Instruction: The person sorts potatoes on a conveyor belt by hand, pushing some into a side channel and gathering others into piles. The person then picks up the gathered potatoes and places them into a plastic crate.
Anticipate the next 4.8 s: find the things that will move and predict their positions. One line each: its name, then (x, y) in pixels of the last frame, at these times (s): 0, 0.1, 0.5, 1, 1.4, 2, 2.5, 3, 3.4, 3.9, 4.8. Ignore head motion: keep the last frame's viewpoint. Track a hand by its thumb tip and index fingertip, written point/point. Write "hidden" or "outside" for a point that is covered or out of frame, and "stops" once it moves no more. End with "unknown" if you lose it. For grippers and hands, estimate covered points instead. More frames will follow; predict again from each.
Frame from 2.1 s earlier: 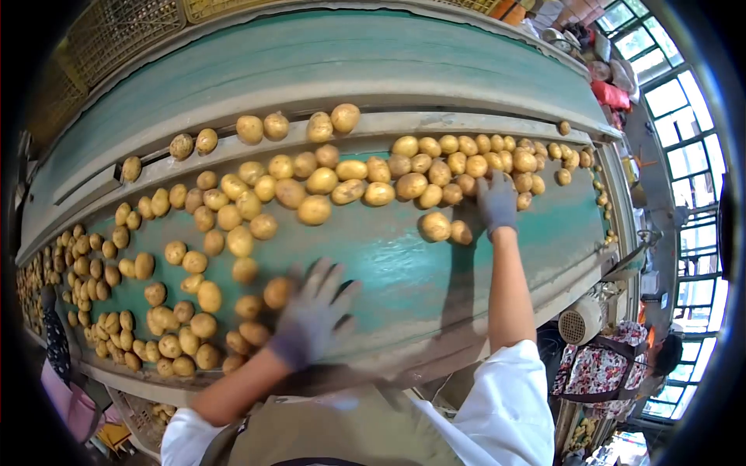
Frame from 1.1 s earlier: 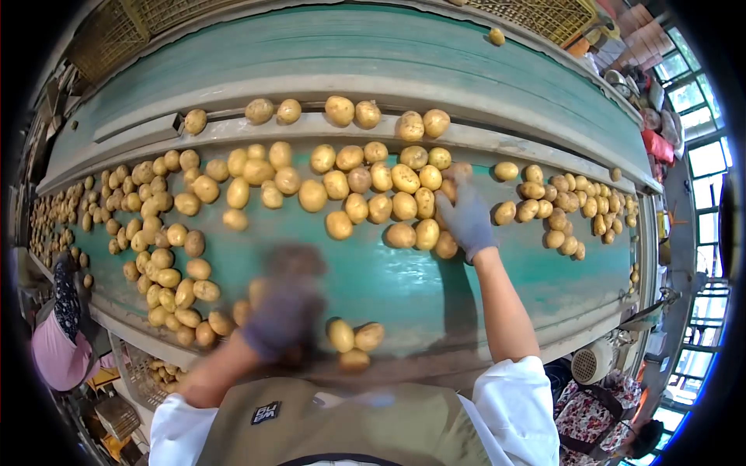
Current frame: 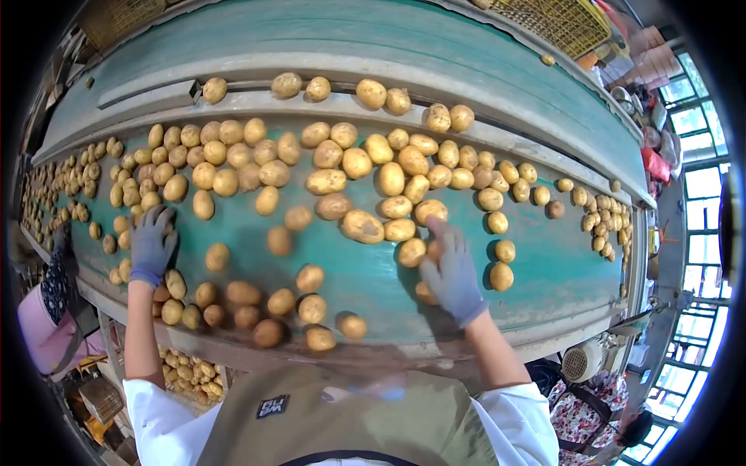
handful of potatoes: hidden hidden hidden hidden hidden (440, 247) (461, 313) (500, 417) hidden hidden hidden
left hand: (173, 232)/(170, 210) (171, 232)/(165, 205) (395, 318)/(398, 303) (236, 259)/(233, 247) (165, 222)/(159, 206) (341, 254)/(343, 236) (365, 287)/(361, 244) (457, 347)/(474, 319) (401, 334)/(404, 308) (218, 246)/(211, 235) (552, 217)/(554, 197)
right hand: (420, 262)/(430, 216) (412, 271)/(423, 221) (401, 255)/(423, 206) (319, 263)/(331, 232) (297, 251)/(312, 214) (415, 262)/(426, 231) (472, 303)/(449, 283) (515, 419)/(512, 407) (551, 339)/(566, 319) (478, 330)/(490, 314) (589, 272)/(592, 261)

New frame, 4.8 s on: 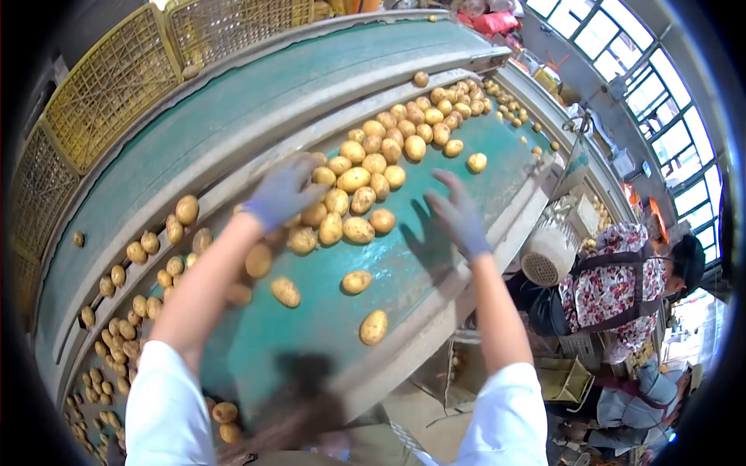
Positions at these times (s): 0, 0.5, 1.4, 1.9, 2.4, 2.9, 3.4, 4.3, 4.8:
oval yellow potato: hidden hidden (289, 248) (286, 61) (336, 5) stops
round brown potato: hidden hidden hidden hidden hidden hidden (135, 350) (185, 430) hidden
left hand: (320, 197)/(315, 168) (300, 272)/(301, 245) (237, 407)/(222, 382) (224, 376)/(217, 370) (146, 405)/(137, 398) (285, 400)/(282, 385) (154, 406)/(151, 401) (198, 437)/(175, 418) outside
right hand: (433, 199)/(438, 178) (309, 259)/(315, 241) (355, 221)/(367, 202) (384, 105)/(393, 100) (390, 155)/(388, 146) (211, 323)/(213, 300) (128, 353)/(129, 346) (244, 325)/(239, 299) (205, 443)/(173, 413)

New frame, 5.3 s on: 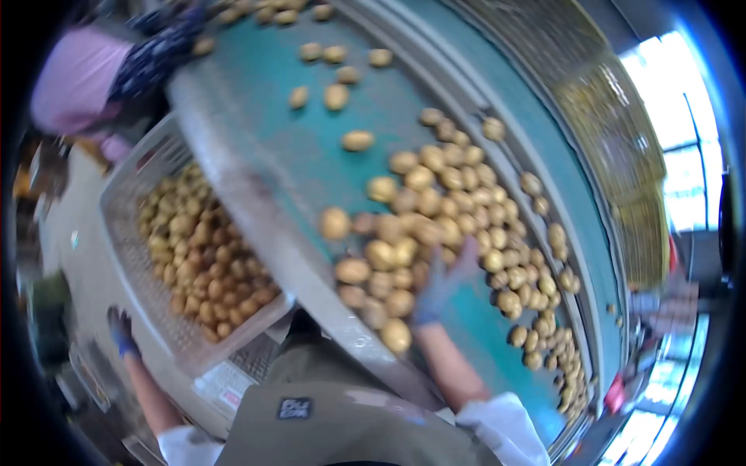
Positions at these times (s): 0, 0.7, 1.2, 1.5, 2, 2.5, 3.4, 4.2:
left hand: (116, 308)/(111, 299) (373, 223)/(388, 204) (536, 323)/(542, 321) (514, 308)/(522, 304) (437, 241)/(446, 238) (390, 139)/(406, 137) (322, 75)/(333, 61) (390, 165)/(417, 162)
right hand: (430, 247)/(465, 237) (538, 319)/(548, 315) (539, 333)/(546, 331) (506, 312)/(526, 313) (431, 242)/(459, 238) (371, 174)/(381, 152) (306, 111)/(339, 81) (347, 122)/(364, 107)

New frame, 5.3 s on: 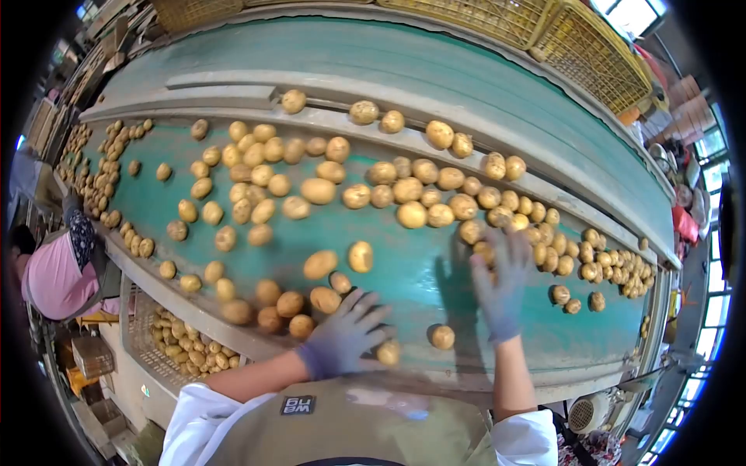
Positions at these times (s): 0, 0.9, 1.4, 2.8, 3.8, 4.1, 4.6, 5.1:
handful of brown potatoes: hidden hidden hidden hidden (108, 188) (94, 183) (76, 191) (54, 269)
left hand: (384, 360)/(392, 327) (260, 288)/(267, 256) (165, 200)/(165, 176) (151, 238)/(159, 229) (105, 181)/(120, 179) (92, 173)/(102, 169) (74, 186)/(81, 180) (51, 270)/(54, 265)
right hand: (465, 266)/(481, 234) (276, 176)/(279, 159) (234, 210)/(257, 194) (170, 196)/(189, 184) (174, 246)/(185, 237) (139, 179)/(149, 175) (118, 152)/(130, 142) (127, 145)/(133, 133)

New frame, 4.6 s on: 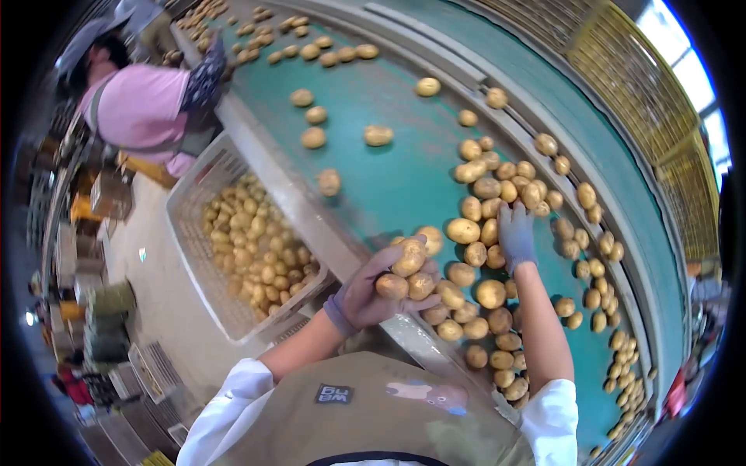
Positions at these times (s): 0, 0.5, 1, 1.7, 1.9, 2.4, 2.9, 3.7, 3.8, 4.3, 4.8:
white plastic crate of potatoes: (251, 242) (251, 242) (258, 237) (194, 156) stops
handful of brown potatoes: (406, 273) (173, 308) hidden hidden hidden hidden hidden hidden hidden hidden hidden
pair of potatoes: hidden hidden hidden hidden hidden hidden hidden (564, 335) (550, 331) (533, 338) (478, 436)
left hand: (398, 249)/(422, 241) (162, 307)/(171, 293) (196, 279)/(206, 279) (359, 272)/(371, 247) (450, 337)/(473, 322) (418, 273)/(432, 257) (478, 330)/(500, 316) (392, 172)/(418, 155) (386, 160)/(409, 141) (455, 222)/(471, 204) (445, 283)/(472, 279)
right hand: (496, 204)/(517, 200) (571, 271)/(581, 254) (516, 305)/(507, 295) (512, 301)/(528, 280) (552, 386)/(564, 385) (505, 339)/(523, 323) (562, 295)/(569, 289) (562, 331)/(563, 328) (550, 328)/(551, 323) (546, 342)/(548, 319) (478, 441)/(493, 434)

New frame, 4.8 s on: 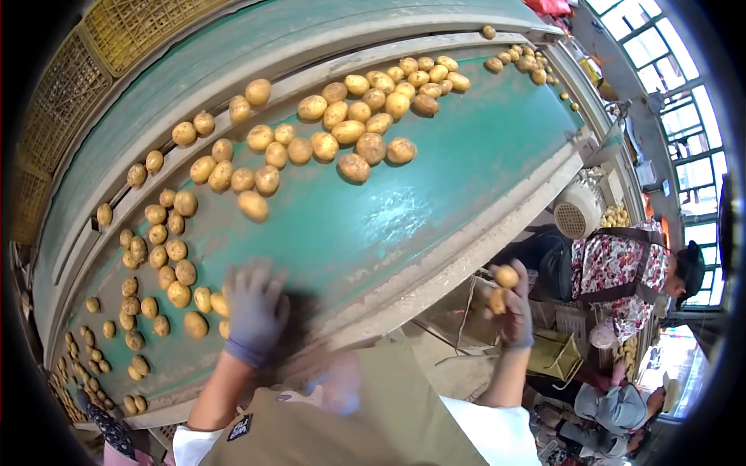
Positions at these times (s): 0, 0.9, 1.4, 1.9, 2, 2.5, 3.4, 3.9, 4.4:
handful of yellow potatoes: hidden hidden hidden hidden hidden hidden (91, 321) (104, 379) (100, 393)
left hand: (282, 303)/(282, 272) (137, 340)/(119, 326) (226, 370)/(225, 365) (137, 366)/(131, 362) (126, 370)/(120, 366) (137, 357)/(124, 341) (98, 376)/(95, 371) (112, 387)/(110, 384) (78, 363)/(73, 356)
right hand: (507, 296)/(510, 263) (304, 169)/(318, 141) (156, 342)/(141, 326) (148, 230)/(155, 207) (149, 226)/(160, 203) (138, 273)/(139, 256) (88, 328)/(91, 314) (101, 380)/(104, 375) (97, 381)/(90, 382)

